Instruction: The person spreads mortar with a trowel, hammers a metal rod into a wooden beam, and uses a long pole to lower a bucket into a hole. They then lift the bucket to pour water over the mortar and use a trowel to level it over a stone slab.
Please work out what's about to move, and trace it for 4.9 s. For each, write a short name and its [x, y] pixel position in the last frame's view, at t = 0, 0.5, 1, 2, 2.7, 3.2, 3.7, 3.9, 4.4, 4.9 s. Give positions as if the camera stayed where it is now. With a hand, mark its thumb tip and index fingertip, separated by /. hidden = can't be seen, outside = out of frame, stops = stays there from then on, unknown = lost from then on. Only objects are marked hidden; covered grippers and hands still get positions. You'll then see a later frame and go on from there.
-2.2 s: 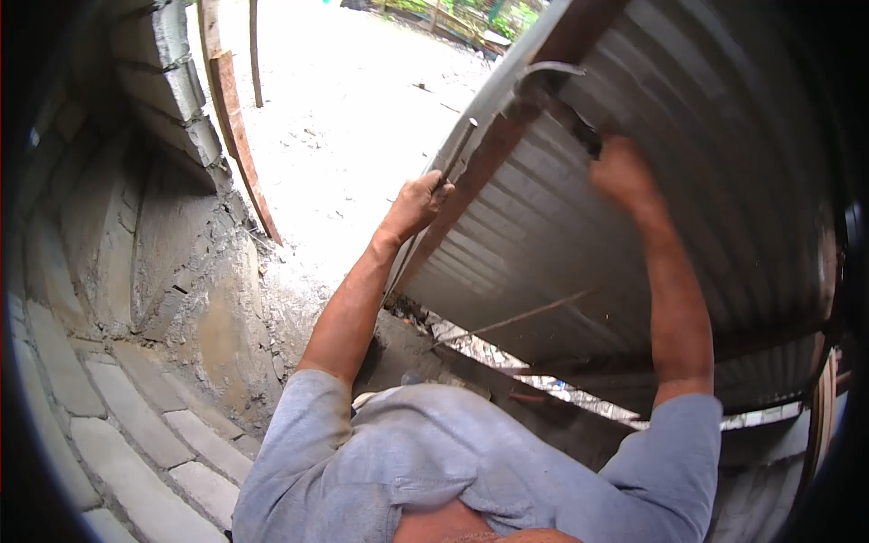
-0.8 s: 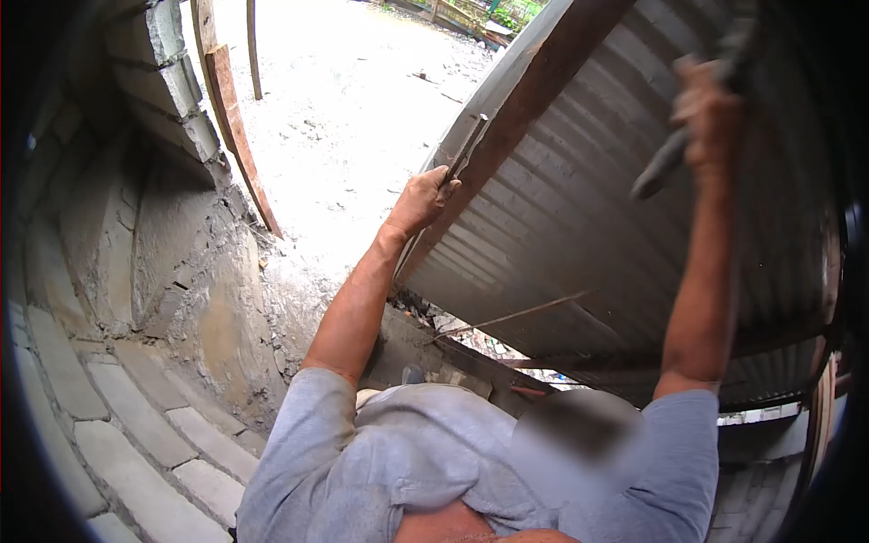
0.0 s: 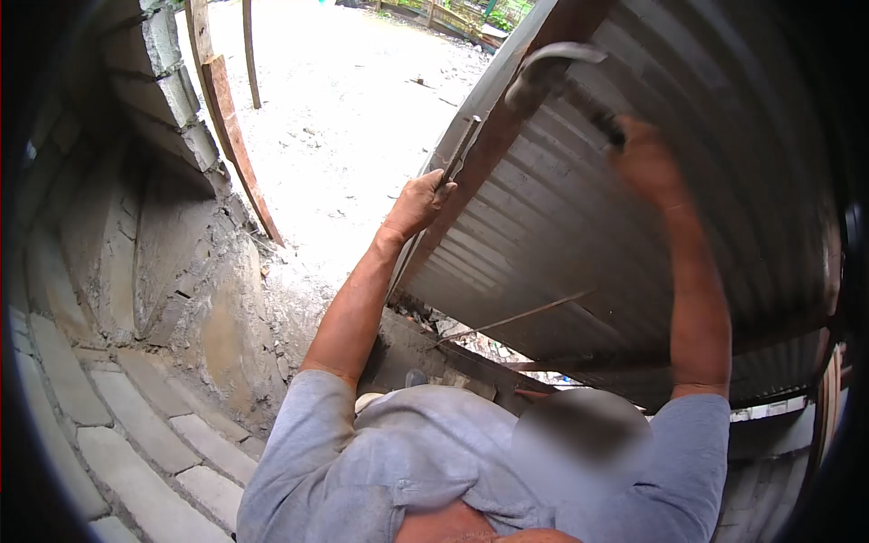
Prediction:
claw hammer: [573, 95] [566, 112] [562, 110] [522, 429] [535, 400] [693, 129] [700, 107] [619, 130] [650, 100] [628, 261]
long steel rebar rod: [434, 200] [431, 199] [432, 197] [372, 201] [453, 201] [438, 207] [431, 205] [434, 207] [431, 214] [446, 214]
left hand: [451, 180]/[444, 185] [452, 180]/[444, 186] [452, 180]/[444, 185] [372, 149]/[367, 150] [477, 182]/[469, 181] [462, 176]/[457, 184] [456, 173]/[450, 181] [459, 175]/[453, 181] [458, 182]/[452, 188] [435, 224]/[429, 201]
right hand: [609, 142]/[615, 119] [605, 137]/[612, 124] [586, 154]/[595, 146] [529, 445]/[533, 440] [534, 422]/[540, 417] [646, 146]/[660, 156] [668, 93]/[668, 92] [619, 119]/[622, 110] [627, 112]/[629, 106] [608, 302]/[619, 296]

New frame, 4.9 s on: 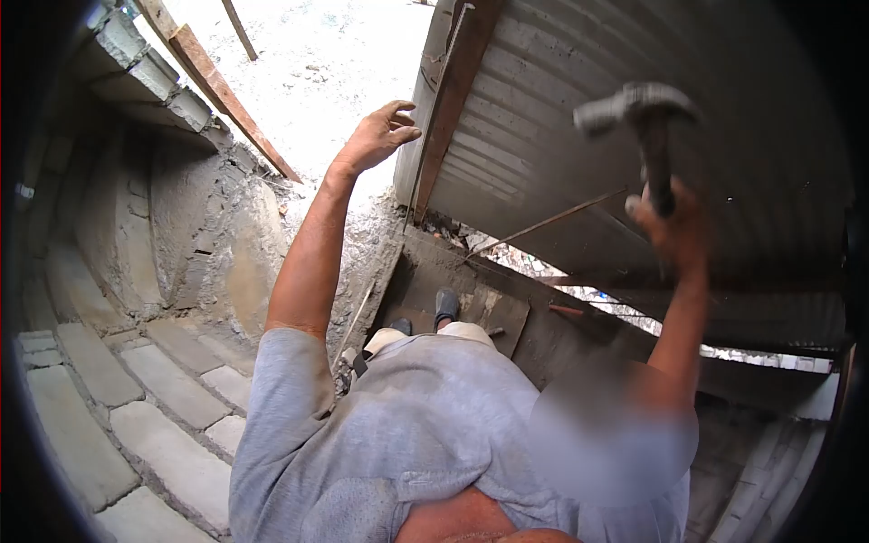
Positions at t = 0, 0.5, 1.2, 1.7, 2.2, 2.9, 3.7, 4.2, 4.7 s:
claw hammer: [654, 152] [568, 262] outside outside [539, 0] outside [667, 76] [545, 338] [540, 297]
long steel rebar rod: [433, 111] [445, 109] [417, 114] [415, 109] [414, 109] [408, 111] [428, 112] [433, 113] [431, 104]
left hand: [420, 123]/[413, 101] [456, 100]/[451, 100] [431, 90]/[428, 93] [428, 84]/[423, 88] [426, 85]/[423, 88] [421, 86]/[417, 93] [427, 103]/[425, 83] [442, 108]/[437, 99] [463, 71]/[451, 96]
right hand: [632, 202]/[646, 196] [556, 293]/[564, 293] [581, 8]/outside [590, 15]/outside [610, 15]/outside [638, 15]/outside [649, 135]/[664, 131] [555, 359]/[559, 349] [550, 325]/[555, 313]

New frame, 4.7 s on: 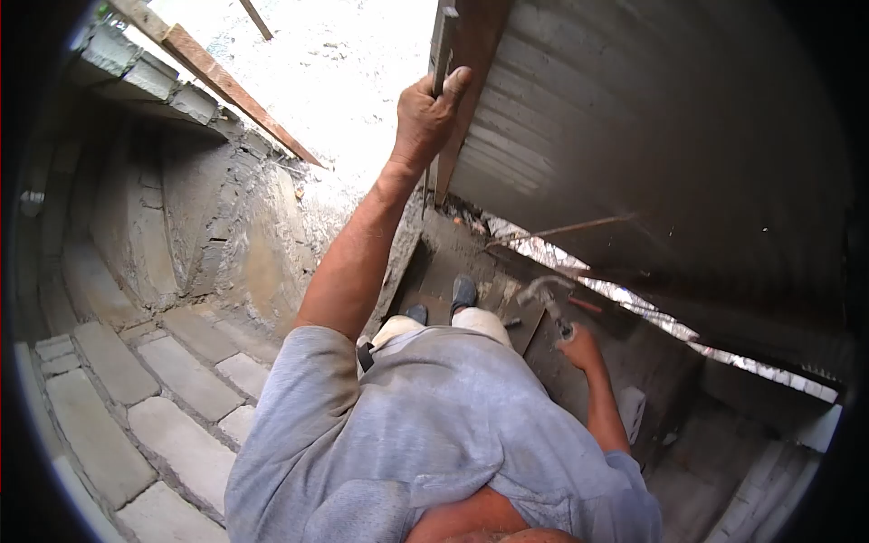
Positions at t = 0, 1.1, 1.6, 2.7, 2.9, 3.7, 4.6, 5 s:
claw hammer: [554, 310] outside outside [528, 429] [523, 440] [524, 439] [531, 425] [493, 474]
long steel rebar rod: [434, 109] [419, 124] [421, 117] [413, 122] [409, 127] [405, 113] [362, 117] [362, 117]
left hand: [469, 73]/[455, 102] [431, 75]/[428, 100] [435, 71]/[434, 93] [404, 208]/[391, 189] [449, 157]/[429, 126] [469, 130]/[465, 136] [474, 139]/[470, 113] [381, 267]/[373, 259]
right hand: [561, 341]/[568, 327] [674, 36]/[679, 14] [651, 66]/[663, 45] [503, 477]/[510, 474] [514, 457]/[520, 456] [515, 452]/[518, 457] [513, 442]/[515, 446] [481, 475]/[481, 483]

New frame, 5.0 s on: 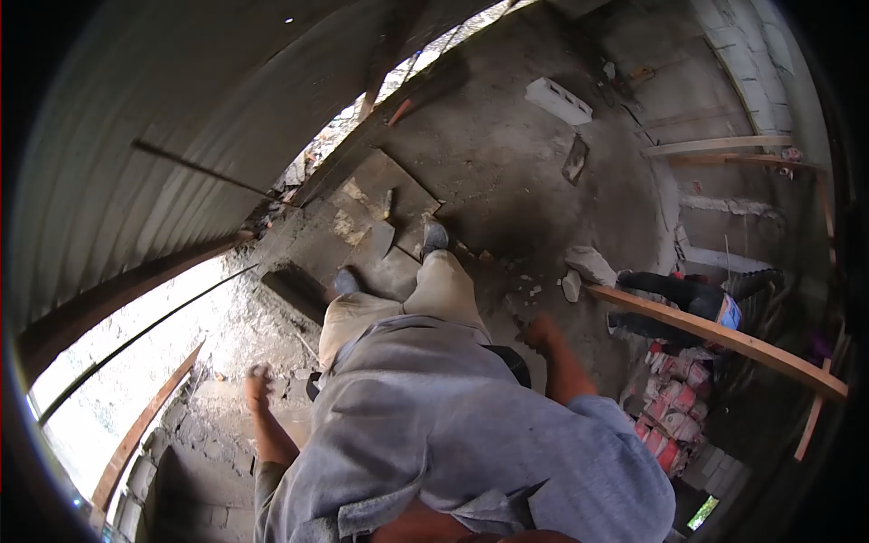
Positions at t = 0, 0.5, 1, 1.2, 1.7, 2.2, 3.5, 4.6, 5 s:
claw hammer: [523, 319] [554, 281] [585, 278] [587, 275] [622, 218] [648, 136] hidden hidden hidden
left hand: [264, 361]/[259, 361] [342, 268]/[330, 267] [468, 169]/[453, 165] [452, 165]/[437, 165] [530, 53]/[520, 50] [555, 105]/[548, 102] [657, 104]/[654, 104] [781, 242]/[782, 250] [761, 283]/[759, 290]
right hand: [517, 333]/[527, 336] [552, 291]/[557, 298] [583, 287]/[585, 295] [588, 287]/[595, 293] [624, 226]/[626, 229] [649, 139]/[649, 142] [666, 190]/[662, 190] [612, 150]/[605, 146] [593, 127]/[591, 123]

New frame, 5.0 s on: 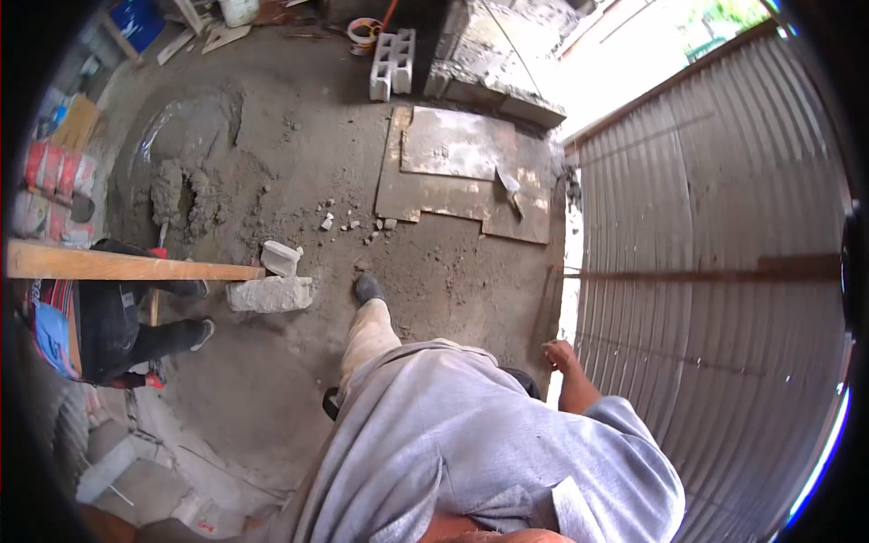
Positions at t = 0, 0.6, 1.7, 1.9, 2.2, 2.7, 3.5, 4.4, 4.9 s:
pointed mason's trowel: [511, 189] [511, 189] [511, 189] [511, 189] [511, 189] [506, 191] [516, 234] [495, 307] [451, 321]
right hand: [541, 342]/[541, 346] [517, 232]/[517, 237] [564, 253]/[563, 259] [552, 245]/[550, 251] [529, 218]/[529, 222] [519, 205]/[517, 204] [528, 226]/[535, 232] [497, 289]/[496, 294] [459, 357]/[461, 373]

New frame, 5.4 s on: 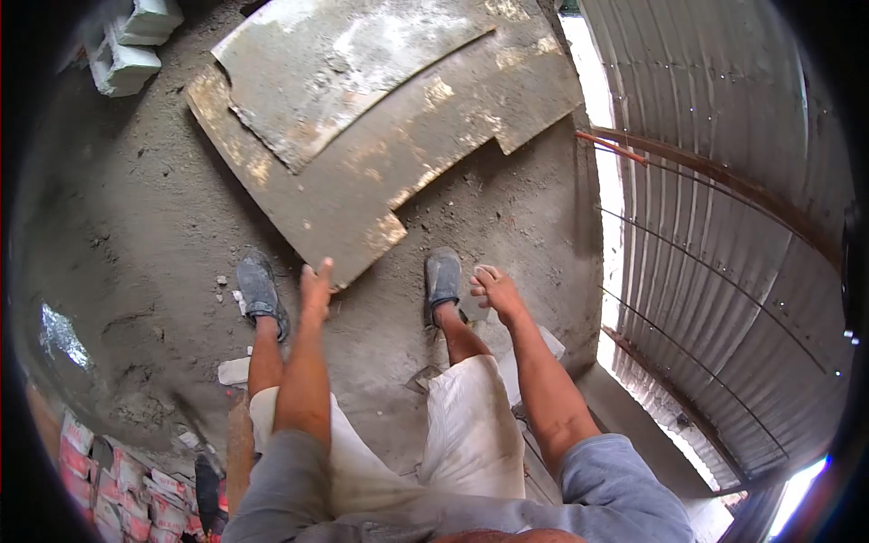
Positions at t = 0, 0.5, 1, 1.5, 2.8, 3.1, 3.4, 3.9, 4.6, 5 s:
large notched plywood board: [394, 140] [376, 94] stops
smaller whitish cement-stained board: [346, 61] [344, 97] [343, 93] [365, 105] [342, 218] [353, 184] stops
left hand: [328, 257]/[320, 258] [310, 290]/[298, 294] [294, 155]/[281, 170] [344, 188]/[338, 179] [270, 306]/[262, 302] [136, 363]/[142, 350] [184, 418]/[184, 412] [76, 403]/[81, 396] unknown
right hand: [477, 270]/[475, 270] [445, 297]/[447, 295] [506, 314]/[504, 314] [496, 305]/[492, 304] [494, 321]/[495, 310] [426, 382]/[442, 340] [258, 424]/[290, 389] [166, 344]/[217, 306] [76, 168]/[163, 158] [133, 482]/[170, 475]

